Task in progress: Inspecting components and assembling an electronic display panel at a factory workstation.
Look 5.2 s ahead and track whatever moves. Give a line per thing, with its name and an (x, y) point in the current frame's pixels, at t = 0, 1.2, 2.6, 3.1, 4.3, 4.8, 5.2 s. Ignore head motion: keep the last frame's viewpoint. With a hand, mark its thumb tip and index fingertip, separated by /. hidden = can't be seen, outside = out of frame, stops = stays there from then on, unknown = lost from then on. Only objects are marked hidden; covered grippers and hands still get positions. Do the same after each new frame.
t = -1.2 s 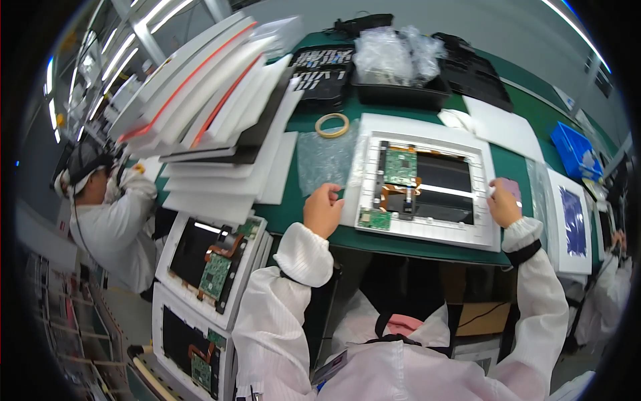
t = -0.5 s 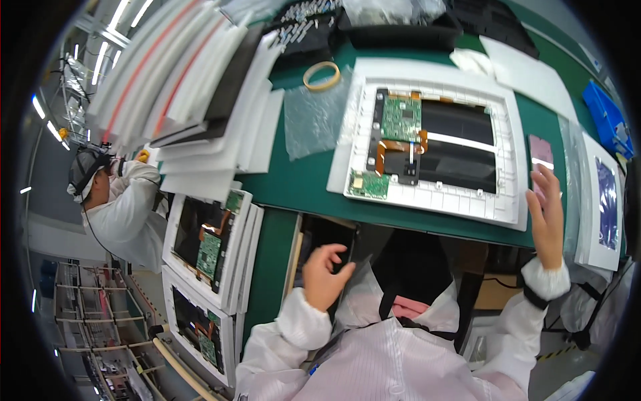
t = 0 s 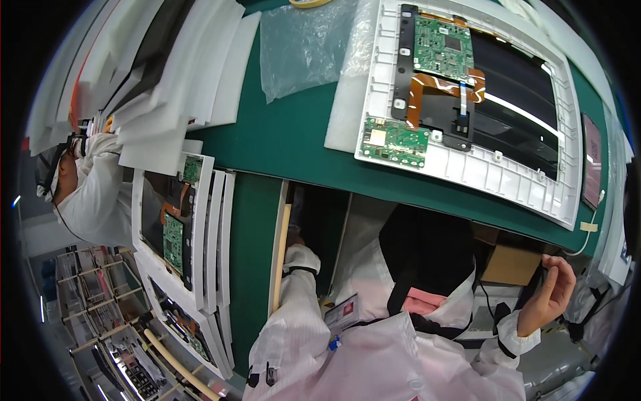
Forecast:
black plastic back cover: hidden (328, 248) (428, 252) (478, 256) (509, 390) (559, 346) (549, 363)
large clear plastic bag: hidden (341, 233) (458, 265) (478, 260) (578, 368) (624, 244) (627, 233)
left hand: (296, 241)/(282, 234) (335, 270)/(303, 258) (392, 243)/(399, 238) (444, 242)/(450, 235) (556, 373)/(564, 378) (628, 189)/(623, 184) unknown
right hand: (555, 270)/(559, 261) (359, 255)/(361, 239) (520, 283)/(509, 283) (504, 289)/(495, 295) (482, 399)/(491, 390) (540, 382)/(543, 370) (527, 393)/(529, 378)

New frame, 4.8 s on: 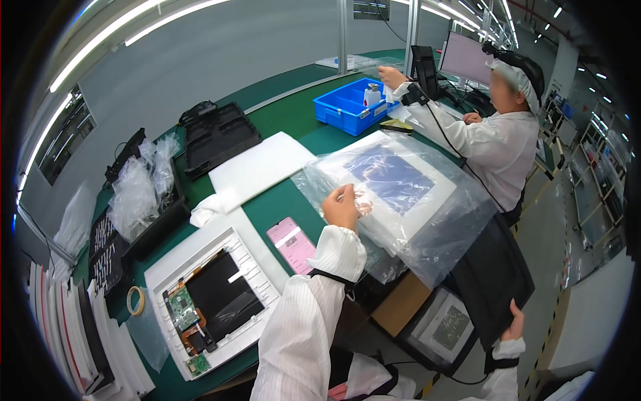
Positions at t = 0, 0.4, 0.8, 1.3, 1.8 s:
black plastic back cover: (489, 276) (502, 287) (453, 237) (258, 228) (241, 213)
left hand: (356, 186)/(356, 186) (356, 180)/(334, 174) (371, 198)/(371, 197) (166, 293)/(145, 244) (137, 257)/(105, 222)
right hand: (515, 299)/(507, 294) (518, 315)/(505, 312) (502, 277)/(494, 266) (386, 200)/(374, 193) (330, 236)/(303, 240)

